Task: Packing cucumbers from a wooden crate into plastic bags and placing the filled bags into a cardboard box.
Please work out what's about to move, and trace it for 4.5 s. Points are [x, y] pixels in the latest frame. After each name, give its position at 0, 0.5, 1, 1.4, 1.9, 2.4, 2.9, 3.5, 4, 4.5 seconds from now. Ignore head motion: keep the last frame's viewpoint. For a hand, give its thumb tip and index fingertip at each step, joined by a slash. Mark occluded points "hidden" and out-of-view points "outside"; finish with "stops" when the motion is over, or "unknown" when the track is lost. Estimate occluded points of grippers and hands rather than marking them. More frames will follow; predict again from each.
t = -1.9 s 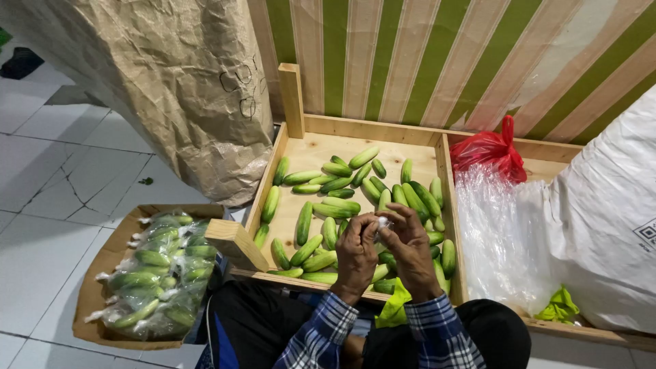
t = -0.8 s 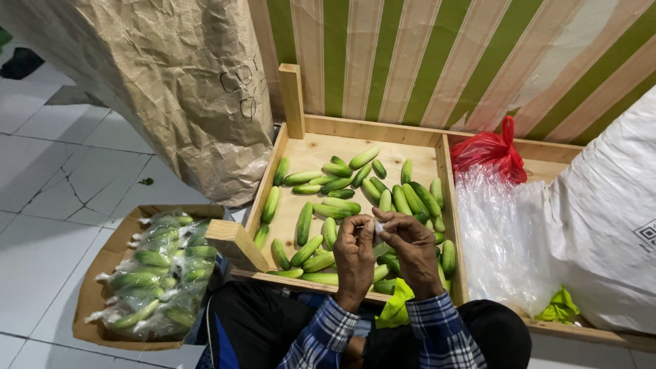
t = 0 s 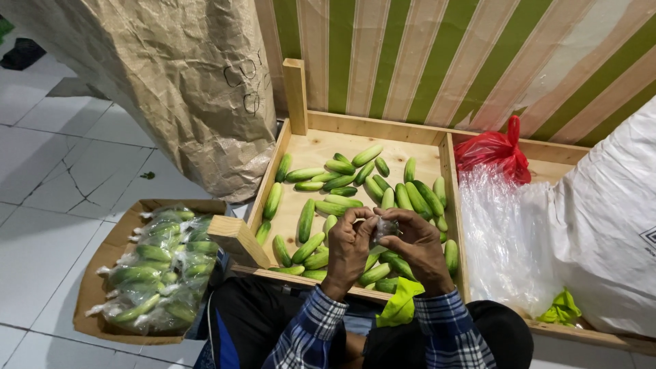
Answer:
clear plastic bag of cucumbers: [383, 236] [380, 236] [377, 231] [375, 234] [372, 246] [370, 243] [360, 237] [356, 214] [319, 192] [200, 206]
left hand: [373, 215]/[373, 219] [368, 214]/[369, 221] [367, 211]/[367, 216] [364, 210]/[365, 214] [368, 215]/[360, 207] [361, 215]/[355, 211] [350, 210]/[344, 209] [329, 200]/[324, 198] [269, 186]/[264, 187] [120, 212]/[119, 213]
right hand: [375, 242]/[383, 220] [374, 234]/[378, 230] [362, 251]/[381, 201] [372, 240]/[378, 209] [376, 237]/[374, 212] [374, 240]/[372, 214] [381, 228]/[356, 225] [369, 222]/[364, 213] [332, 216]/[329, 186] [210, 228]/[207, 192]

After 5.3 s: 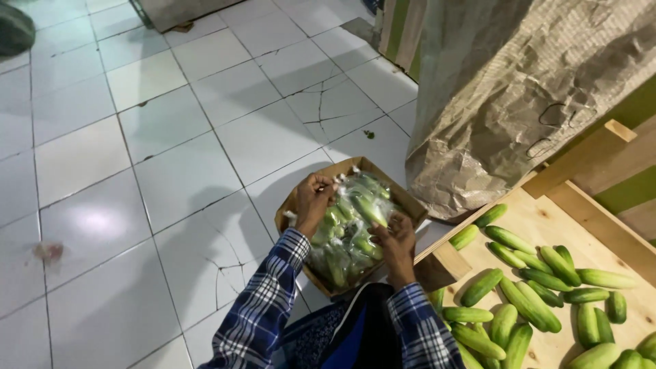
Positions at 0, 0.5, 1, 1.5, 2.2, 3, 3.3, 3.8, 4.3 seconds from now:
clear plastic bag of cucumbers: [367, 204] [366, 192] [366, 182] [363, 189] stops
left hand: [336, 186]/[329, 183] [338, 176]/[336, 175] [340, 167]/[335, 167] [352, 187]/[347, 184] [349, 191]/[351, 188] [355, 205]/[357, 197] [357, 214]/[359, 204] [400, 255]/[404, 247] [503, 338]/[511, 330]
right hand: [373, 223]/[390, 214] [375, 207]/[384, 203] [370, 195]/[385, 188] [367, 205]/[383, 190] [365, 211]/[380, 195] [367, 225]/[371, 211] [365, 234]/[375, 213] [398, 266]/[403, 245] [500, 348]/[494, 325]

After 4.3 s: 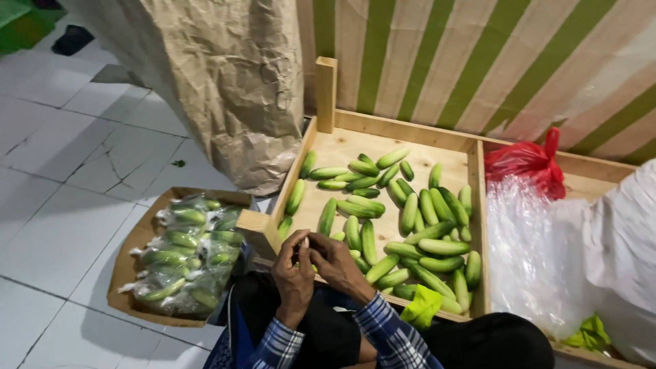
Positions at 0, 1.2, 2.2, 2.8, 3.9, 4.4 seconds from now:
green cucumber: [381, 269] [381, 269] hidden [385, 266] [395, 236] [379, 237]
lime-green wiping cloth: [421, 306] [421, 306] [421, 306] [421, 306] [421, 306] [408, 316]
left hand: [303, 243]/[306, 234] [379, 223]/[380, 216] [379, 272]/[378, 258] [380, 272]/[378, 261] [390, 225]/[390, 221] [371, 223]/[382, 221]
right hand: [307, 252]/[298, 239] [403, 223]/[402, 212] [380, 261]/[376, 246] [385, 263]/[385, 262] [417, 243]/[409, 244] [419, 305]/[418, 295]

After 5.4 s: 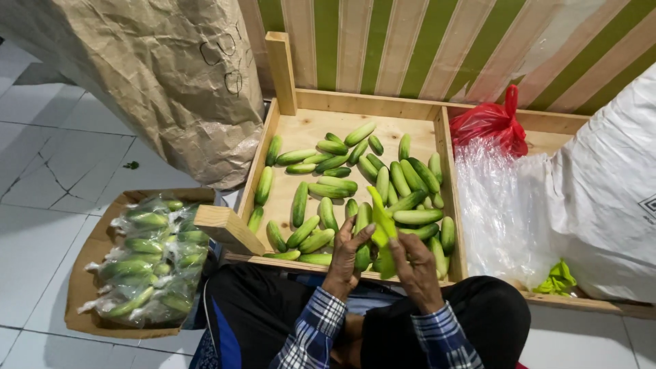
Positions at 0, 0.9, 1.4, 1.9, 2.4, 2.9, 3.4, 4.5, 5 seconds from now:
green cucumber: [363, 234] [355, 236] [332, 227] [335, 227] [336, 225] [341, 221] [365, 233] [339, 222] [338, 226]
lime-green wiping cloth: [382, 231] [389, 237] [374, 235] [361, 226] [369, 243] [372, 241] [381, 254] [367, 248] [401, 238]
left hand: [374, 223]/[370, 214] [377, 238]/[365, 227] [348, 224]/[337, 216] [351, 224]/[342, 214] [353, 221]/[343, 208] [361, 220]/[350, 208] [384, 244]/[373, 230] [356, 221]/[349, 212] [335, 208]/[346, 214]
right hand: [390, 238]/[386, 233] [412, 232]/[408, 226] [406, 245]/[406, 239] [362, 269]/[361, 254] [388, 240]/[371, 229] [379, 251]/[383, 249] [385, 238]/[392, 238] [375, 261]/[378, 266] [432, 219]/[417, 223]

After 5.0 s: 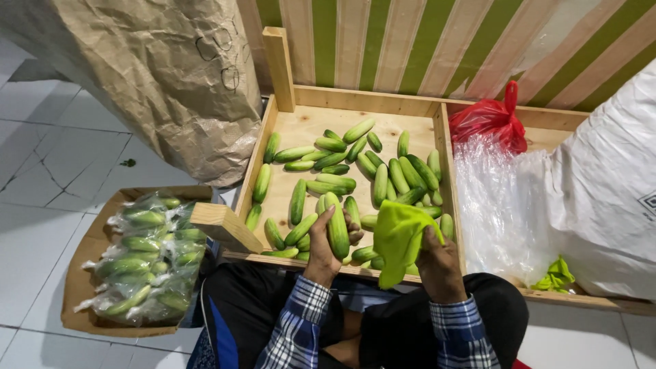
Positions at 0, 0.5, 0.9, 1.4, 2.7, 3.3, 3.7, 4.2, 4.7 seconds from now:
green cucumber: [336, 224] [354, 231] [355, 244] [355, 223] [349, 220] [347, 217] [360, 235] [355, 224] [352, 222]
lime-green wiping cloth: [400, 236] [393, 231] [357, 230] [360, 248] [349, 251] [350, 237] [373, 223] [353, 247] [352, 236]
left hand: [333, 206]/[344, 212] [345, 215]/[347, 203] [354, 220]/[362, 212] [345, 211]/[358, 206] [336, 204]/[344, 188] [334, 198]/[356, 190] [353, 207]/[371, 201] [344, 211]/[356, 194] [340, 206]/[350, 193]
right hand: [432, 217]/[416, 221] [423, 244]/[407, 227] [361, 248]/[363, 224] [367, 258]/[369, 243] [362, 268]/[356, 248] [358, 255]/[360, 234] [377, 217]/[378, 203] [361, 259]/[364, 241] [360, 252]/[363, 233]

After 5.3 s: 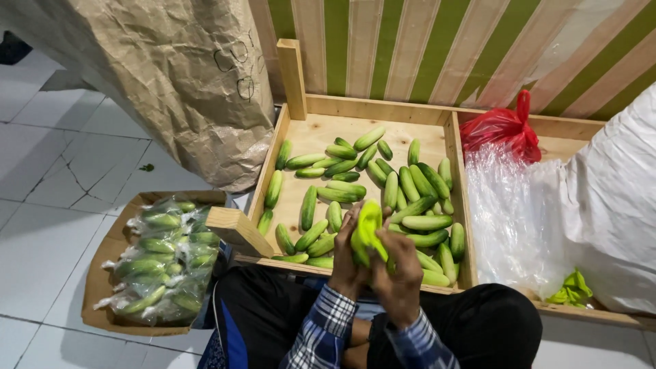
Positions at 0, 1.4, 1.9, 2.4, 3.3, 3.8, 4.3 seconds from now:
green cucumber: [362, 242] [364, 236] [362, 221] [366, 242] [371, 224] [377, 237] [370, 227]
lime-green wiping cloth: [369, 230] [373, 230] [356, 252] [372, 206] [360, 241] [391, 201] [355, 234]
left hand: [357, 212]/[367, 203] [355, 211]/[367, 194] [347, 209]/[362, 196] [369, 231]/[370, 215] [354, 224]/[364, 211] [368, 217]/[379, 208] [351, 225]/[359, 210]
right hand: [374, 249]/[379, 232] [374, 238]/[381, 223] [367, 272]/[368, 248] [375, 218]/[380, 204] [367, 260]/[363, 232] [398, 210]/[402, 200] [359, 251]/[358, 224]

